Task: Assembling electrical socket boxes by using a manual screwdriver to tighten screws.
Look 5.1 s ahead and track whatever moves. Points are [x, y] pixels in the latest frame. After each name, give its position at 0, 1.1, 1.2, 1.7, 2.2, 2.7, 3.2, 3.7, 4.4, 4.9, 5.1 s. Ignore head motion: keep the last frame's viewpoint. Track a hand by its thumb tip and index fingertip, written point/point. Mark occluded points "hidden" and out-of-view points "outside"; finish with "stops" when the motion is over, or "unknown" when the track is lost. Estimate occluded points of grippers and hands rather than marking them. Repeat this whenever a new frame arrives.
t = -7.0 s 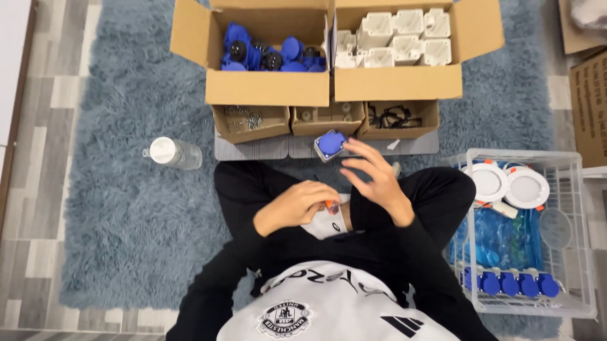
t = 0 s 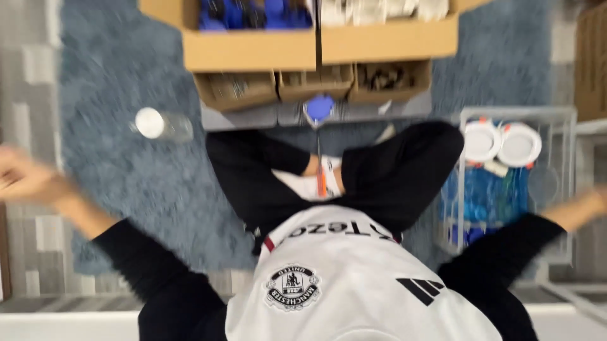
assembled white socket box with blue lid: [320, 110] [333, 132] [334, 143] [338, 166] [331, 174] [330, 179] [336, 173] [334, 167] [334, 167] stops
right hand: outside/[593, 120] [358, 155]/[367, 162] [353, 154]/[361, 152] [329, 173]/[340, 143] [331, 187]/[335, 148] [336, 187]/[333, 163] [340, 172]/[340, 155] [336, 179]/[338, 147] [336, 174]/[340, 146] [336, 175]/[336, 144] [342, 164]/[341, 149]

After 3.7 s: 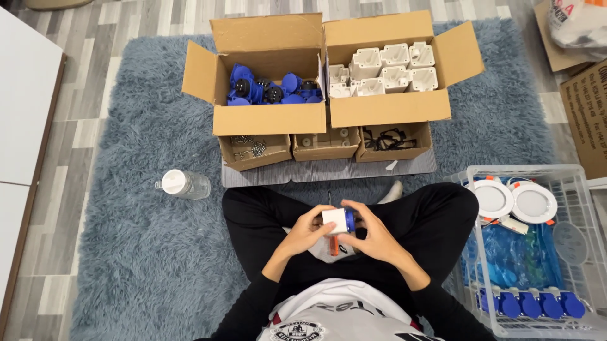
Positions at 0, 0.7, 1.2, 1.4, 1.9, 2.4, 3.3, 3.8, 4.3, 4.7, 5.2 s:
assembled white socket box with blue lid: [339, 221] [339, 221] [340, 220] [343, 222] [342, 222] [342, 220] [397, 222] [540, 261] [503, 280] [474, 279] hidden
left hand: [333, 225]/[336, 212] [338, 228]/[335, 204] [334, 225]/[336, 205] [340, 238]/[338, 203] [341, 235]/[340, 210] [338, 224]/[339, 209] [358, 240]/[361, 212] [352, 240]/[357, 222] [348, 237]/[351, 222] [306, 167]/[308, 150] [292, 99]/[284, 76]
right hand: [340, 237]/[342, 204] [340, 231]/[343, 202] [340, 233]/[340, 202] [346, 221]/[345, 204] [343, 231]/[343, 203] [343, 235]/[341, 207] [398, 240]/[409, 211] [524, 260]/[550, 252] [490, 277]/[502, 270] [495, 253]/[499, 247] [421, 190]/[430, 180]

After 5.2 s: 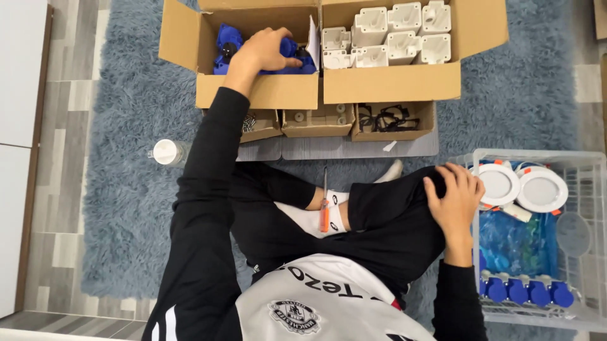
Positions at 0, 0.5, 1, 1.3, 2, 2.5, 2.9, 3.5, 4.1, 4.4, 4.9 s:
blue socket with black terminal back: [287, 46] [288, 44] [268, 32] [290, 137] [309, 154] [311, 152] [313, 147] [315, 139] stops
thin black gasket: hidden hidden hidden hidden hidden hidden [390, 119] [344, 154] [327, 173] [325, 177] [327, 159]
left hand: [296, 64]/[287, 35] [289, 55]/[284, 30] [286, 51]/[279, 18] [315, 156]/[309, 123] [330, 161]/[320, 146] [331, 160]/[320, 145] [330, 160]/[321, 141] [329, 165]/[324, 146] [319, 170]/[319, 164] [317, 176]/[317, 173] [317, 162]/[320, 162]
right hand: [429, 179]/[441, 169] [432, 174]/[440, 171] [440, 168]/[444, 164] [412, 133]/[414, 120] [366, 107]/[380, 117] [370, 109]/[374, 113] [386, 120]/[379, 114] [354, 153]/[352, 146] [336, 172]/[334, 168] [335, 176]/[334, 171] [337, 161]/[336, 160]

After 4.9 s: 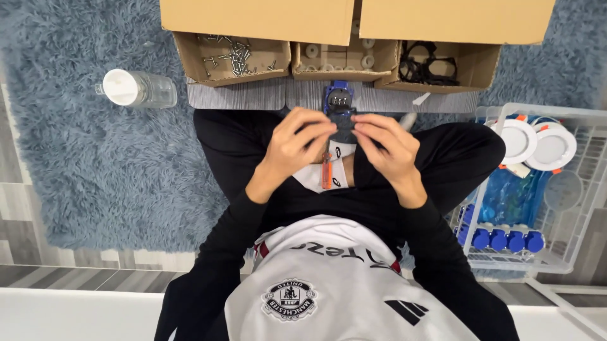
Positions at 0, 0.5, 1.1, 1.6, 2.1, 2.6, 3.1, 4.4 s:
blue socket with black terminal back: [339, 98] [339, 98] [345, 103] [343, 106] [343, 107] [341, 109] [339, 107] [339, 123]
thin black gasket: [343, 123] [342, 104] [342, 103] [340, 105] [340, 104] [339, 106] [339, 106] [334, 122]
left hand: [330, 126]/[335, 128] [326, 108]/[333, 108] [331, 107]/[335, 106] [329, 111]/[332, 112] [332, 119]/[330, 112] [337, 121]/[328, 99] [337, 120]/[328, 95] [331, 139]/[327, 101]
right hand: [354, 124]/[354, 124] [353, 111]/[351, 110] [352, 109]/[351, 107] [352, 115]/[349, 113] [352, 116]/[349, 114] [351, 117]/[348, 116] [352, 118]/[349, 118] [367, 107]/[366, 94]

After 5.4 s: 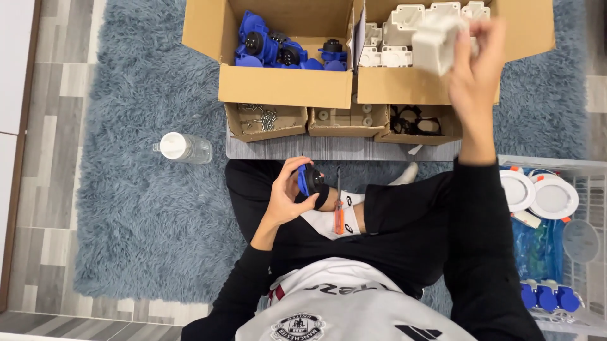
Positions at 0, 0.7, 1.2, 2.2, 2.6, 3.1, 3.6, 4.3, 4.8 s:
blue socket with black terminal back: [311, 182] [327, 193] [340, 198] [313, 191] [303, 190] [305, 197] [305, 198] [305, 192] [304, 191]
white plastic socket housing: [437, 45] [358, 185] [351, 194] [319, 176] [312, 179] [316, 186] stops
left hand: [316, 199]/[310, 162] [340, 213]/[331, 171] [347, 213]/[345, 180] [325, 194]/[316, 162] [314, 187]/[308, 168] [316, 195]/[313, 176] [315, 194]/[314, 176] [317, 191]/[315, 168] [320, 190]/[316, 174]
right hand: [460, 37]/[461, 32] [381, 180]/[356, 162] [340, 217]/[344, 173] [329, 205]/[328, 152] [321, 120]/[331, 111] [308, 108]/[326, 114] [307, 100]/[328, 106] [331, 185]/[326, 179] [333, 196]/[331, 191]

